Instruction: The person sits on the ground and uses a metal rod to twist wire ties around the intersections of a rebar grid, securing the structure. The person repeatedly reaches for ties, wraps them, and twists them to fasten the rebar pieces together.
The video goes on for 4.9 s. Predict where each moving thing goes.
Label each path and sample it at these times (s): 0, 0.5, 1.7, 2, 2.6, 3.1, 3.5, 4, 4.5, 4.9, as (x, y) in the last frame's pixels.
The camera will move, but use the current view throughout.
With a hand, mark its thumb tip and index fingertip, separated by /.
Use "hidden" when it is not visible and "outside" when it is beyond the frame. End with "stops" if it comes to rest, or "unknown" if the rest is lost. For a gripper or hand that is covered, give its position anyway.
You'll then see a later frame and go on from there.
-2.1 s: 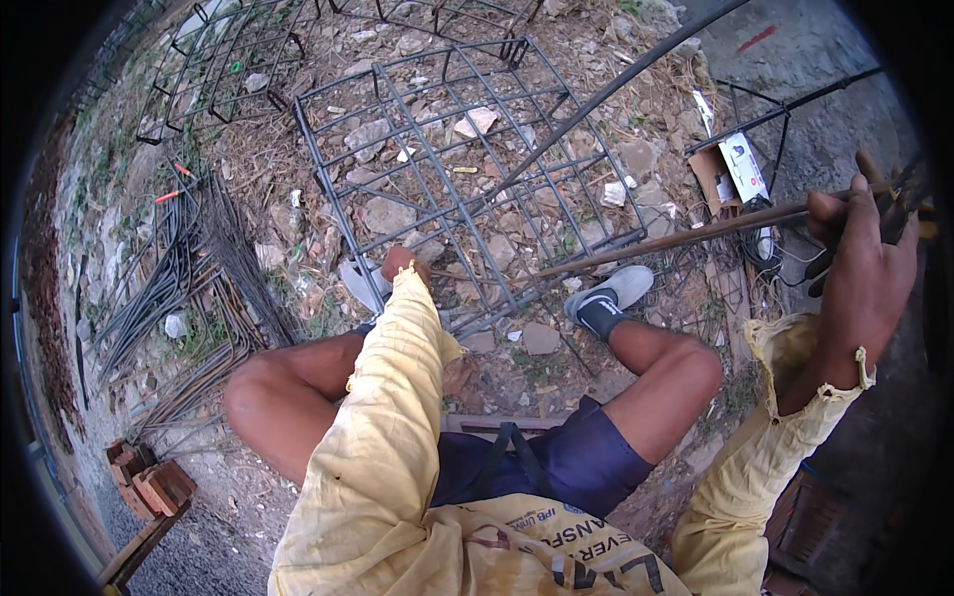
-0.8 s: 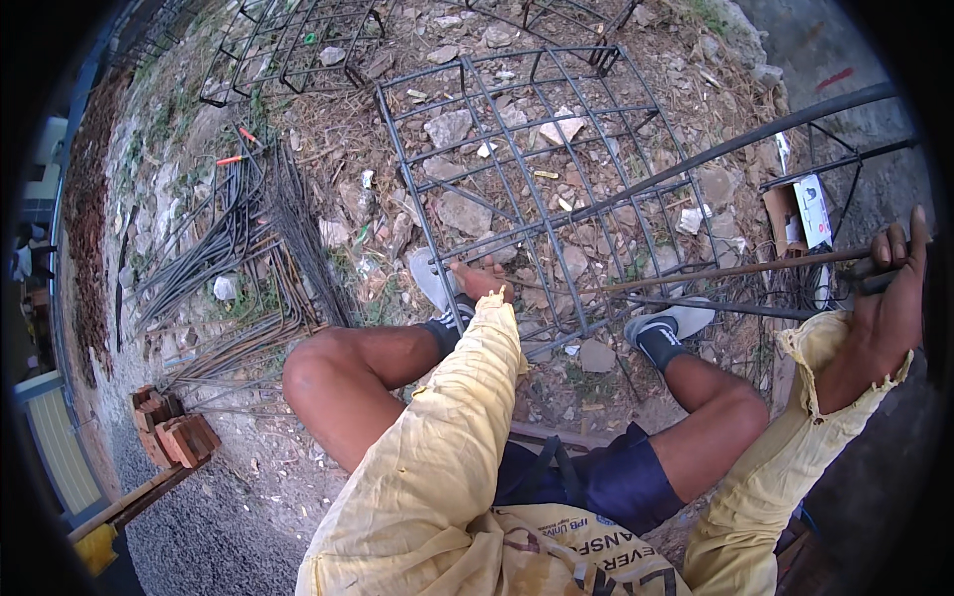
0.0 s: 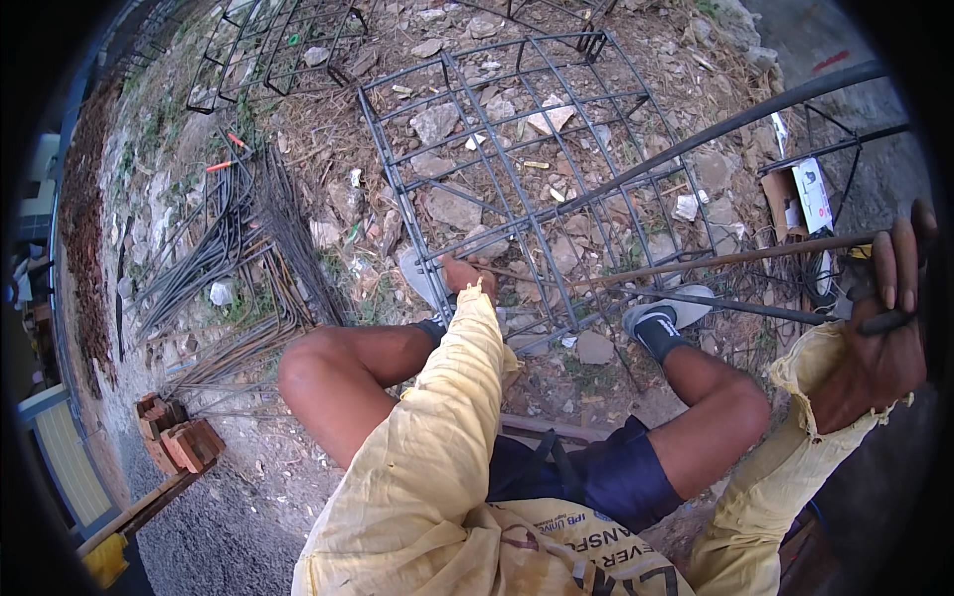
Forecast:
rusty brown rebar rod: (693, 265) (723, 239) (704, 250) (691, 245) (694, 222) (716, 239) (717, 241) (706, 236) (796, 269) (779, 279)
black-handled pincer pliers: (903, 305) (913, 226) (900, 235) (897, 238) (898, 228) (893, 248) (890, 254) (901, 256) stops
left hand: (439, 255)/(453, 252) (433, 256)/(461, 250) (435, 254)/(463, 251) (434, 251)/(461, 253) (456, 249)/(468, 253) (491, 261)/(476, 263) (479, 256)/(475, 257) (468, 247)/(470, 252) (505, 272)/(501, 272) (564, 328)/(542, 341)

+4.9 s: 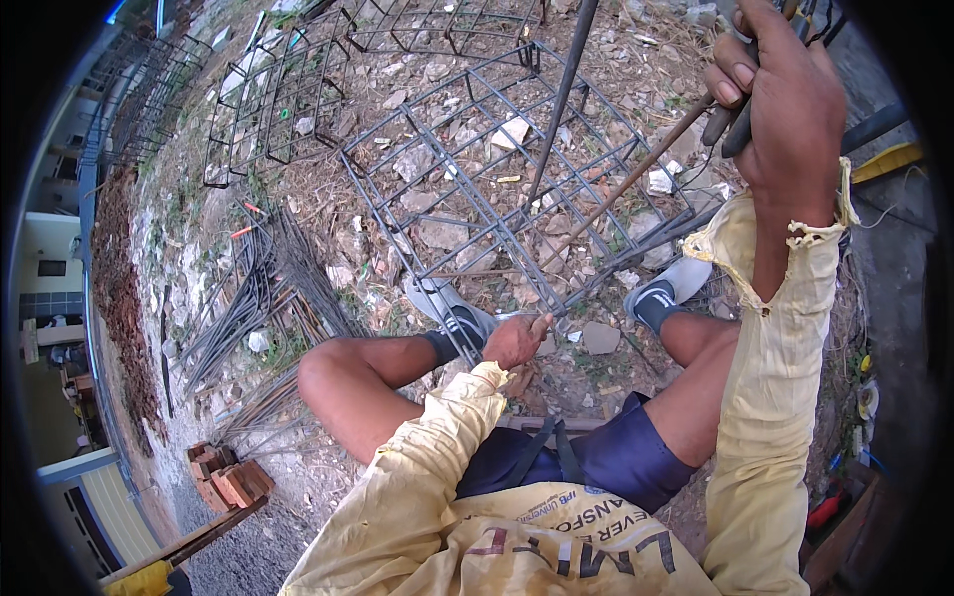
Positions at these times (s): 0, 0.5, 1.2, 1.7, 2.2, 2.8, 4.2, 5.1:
rusty brown rebar rod: (634, 176) (659, 198) (703, 238) (708, 181) (680, 146) (671, 156) (663, 178) (639, 164)
black-handled pincer pliers: (775, 74) (787, 116) (814, 161) (774, 155) (686, 331) hidden (606, 388) (611, 350)
left hand: (550, 317)/(537, 336) (587, 319)/(580, 336) (569, 285)/(565, 271) (642, 245)/(635, 240) (632, 237)/(631, 231) (650, 242)/(638, 242) (636, 270)/(621, 263) (621, 249)/(612, 237)
right hand: (736, 6)/(731, 12) (773, 58)/(760, 75) (770, 132)/(768, 128) (748, 149)/(788, 126) (665, 402)/(698, 331) unknown

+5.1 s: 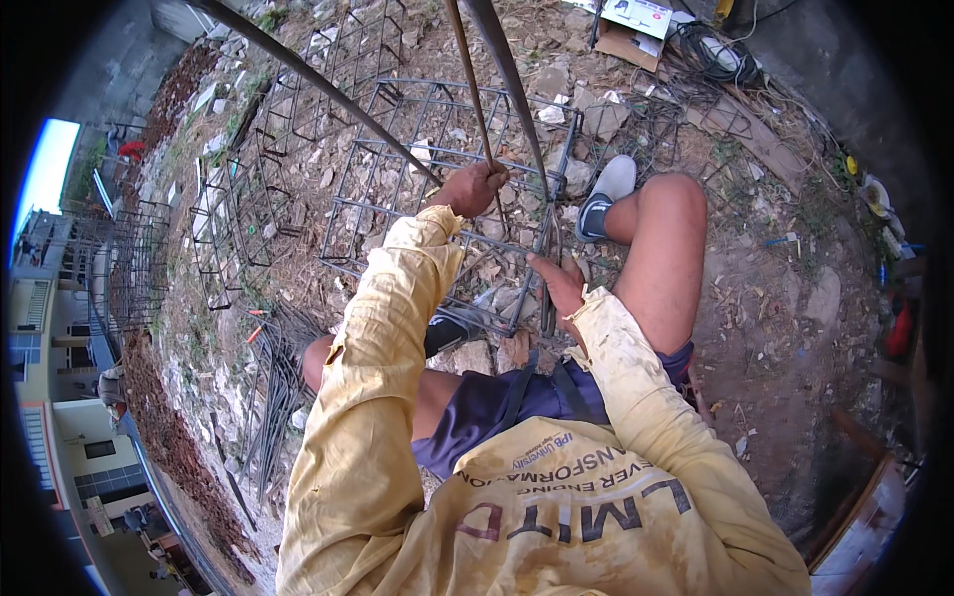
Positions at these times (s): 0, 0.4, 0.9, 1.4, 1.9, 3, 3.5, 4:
rusty brown rebar rod: (479, 112) (484, 111) (486, 114) (539, 70) (588, 125) (516, 125) (511, 155) (541, 161)
black-handled pincer pliers: (549, 261) (544, 262) (547, 253) (527, 184) (572, 165) (555, 53) (565, 102) (585, 99)
left hand: (504, 178)/(499, 176) (511, 173)/(509, 172) (521, 180)/(521, 176) (539, 198)/(538, 176) (546, 201)/(540, 181) (394, 282)/(419, 281) (397, 309)/(414, 310) (435, 280)/(427, 300)
right hand: (532, 255)/(541, 266) (524, 253)/(536, 264) (526, 249)/(537, 263) (521, 218)/(543, 164) (549, 161)/(571, 134) (527, 74)/(529, 61) (524, 114)/(529, 105) (547, 113)/(553, 97)

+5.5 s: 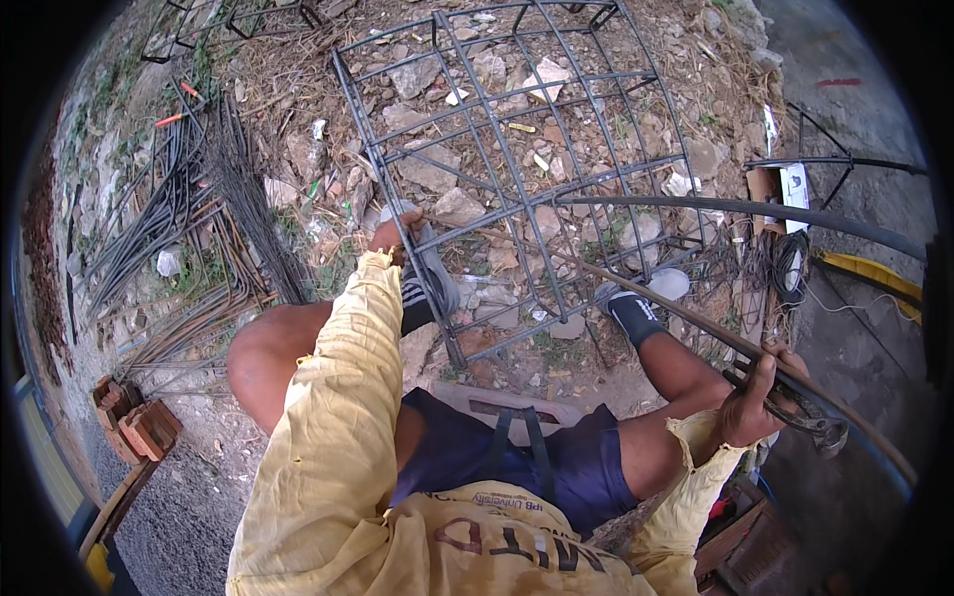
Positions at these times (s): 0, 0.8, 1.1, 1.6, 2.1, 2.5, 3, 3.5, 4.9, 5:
rusty brown rebar rod: (701, 322) (701, 325) (696, 320) (708, 316) (731, 336) (719, 317) (718, 309) (754, 335) (751, 190) (752, 211)
black-handled pincer pliers: (793, 414) (793, 419) (794, 419) (797, 417) (790, 422) (786, 408) (784, 385) (782, 382) (543, 326) hidden
left hand: (419, 208)/(422, 218) (421, 207)/(421, 224) (416, 207)/(414, 229) (415, 203)/(420, 214) (418, 216)/(423, 224) (416, 226)/(416, 229) (411, 232)/(414, 229) (621, 276)/(623, 238) (711, 270)/(704, 260) (718, 279)/(705, 266)
right hand: (771, 358)/(785, 351) (772, 362)/(784, 350) (773, 367)/(786, 354) (766, 354)/(780, 344) (760, 358)/(777, 347) (761, 347)/(779, 339) (745, 350)/(771, 343) (742, 359)/(770, 336) (567, 292)/(571, 294) (589, 279)/(592, 279)

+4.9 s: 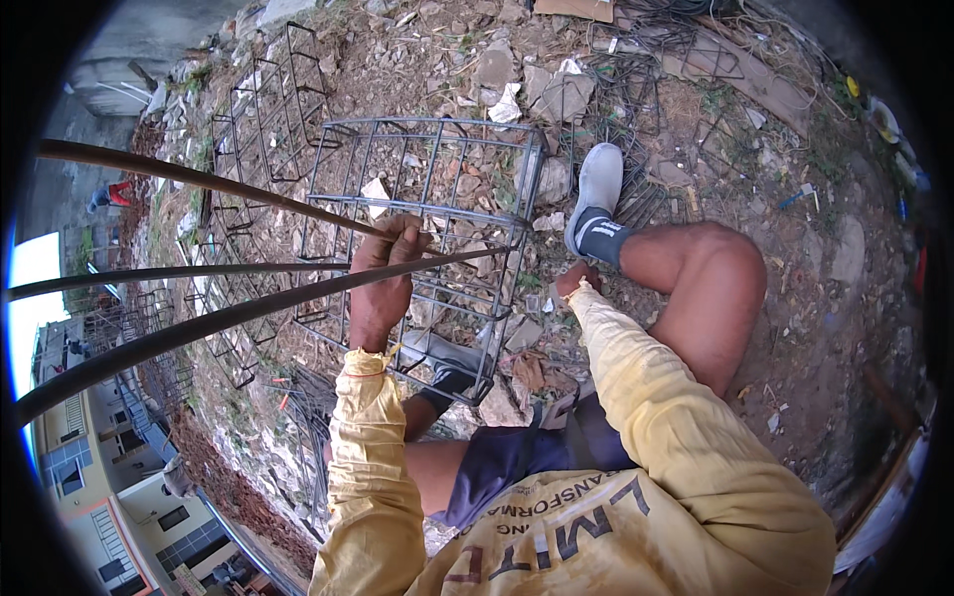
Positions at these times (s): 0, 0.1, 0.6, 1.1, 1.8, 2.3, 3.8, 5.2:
rusty brown rebar rod: (320, 213) (308, 246) (281, 237) (220, 392) (214, 403) (241, 379) (376, 223) (287, 262)
left hand: (409, 233)/(415, 226) (404, 239)/(409, 234) (155, 224)/(228, 202) (154, 423)/(219, 396) (166, 429)/(206, 409) (173, 413)/(204, 400) (155, 215)/(249, 240) (154, 344)/(210, 342)
right hand: (551, 270)/(558, 266) (546, 247)/(553, 242) (430, 239)/(410, 211) (352, 265)/(378, 244) (393, 231)/(415, 220) (423, 214)/(445, 220) (431, 250)/(442, 245) (427, 277)/(426, 264)

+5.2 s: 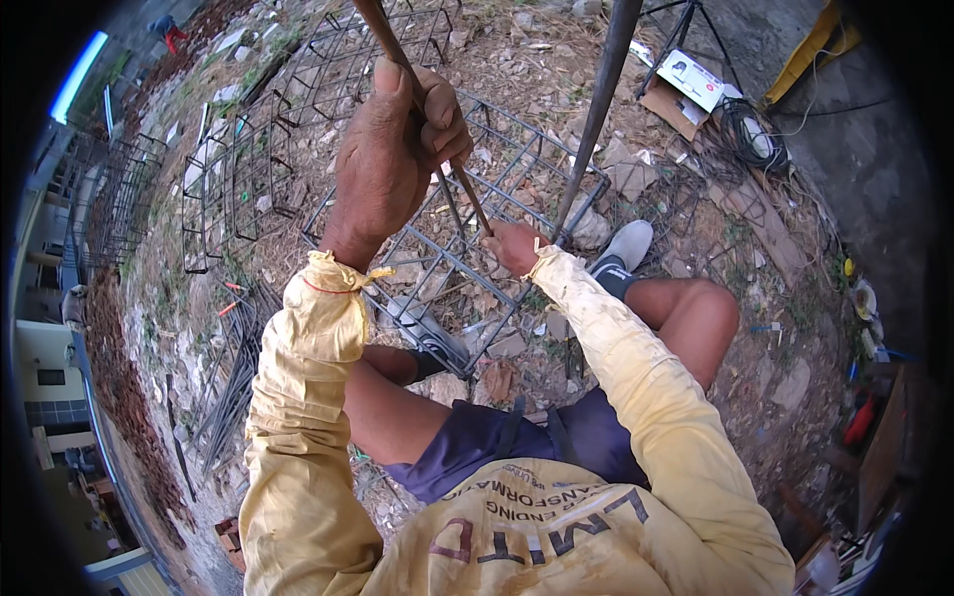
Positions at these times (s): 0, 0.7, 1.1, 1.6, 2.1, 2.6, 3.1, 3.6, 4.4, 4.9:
rusty brown rebar rod: (440, 142) (420, 138) (444, 152) (462, 176) (452, 133) (452, 104) (376, 76) (611, 81) (564, 93) (598, 122)
gray rebar grid cage with two upright bars: (455, 223) (455, 223) (455, 223) (455, 223) (455, 223) (471, 210) (463, 210) (521, 199) (510, 216) (533, 220)
left hand: (381, 62)/(444, 115) (390, 85)/(409, 119) (376, 84)/(386, 122) (368, 108)/(364, 132) (404, 76)/(410, 104) (433, 57)/(401, 22) (352, 6)/outside (601, 37)/outside (555, 38)/(540, 34) (587, 90)/(581, 79)
right hand: (490, 243)/(491, 234) (594, 308)/(599, 314) (574, 303)/(581, 300) (566, 244)/(580, 245) (615, 230)/(610, 233) (543, 178)/(555, 188) (516, 58)/(521, 101) (632, 89)/(620, 122) (672, 237)/(654, 233) (561, 224)/(572, 210)

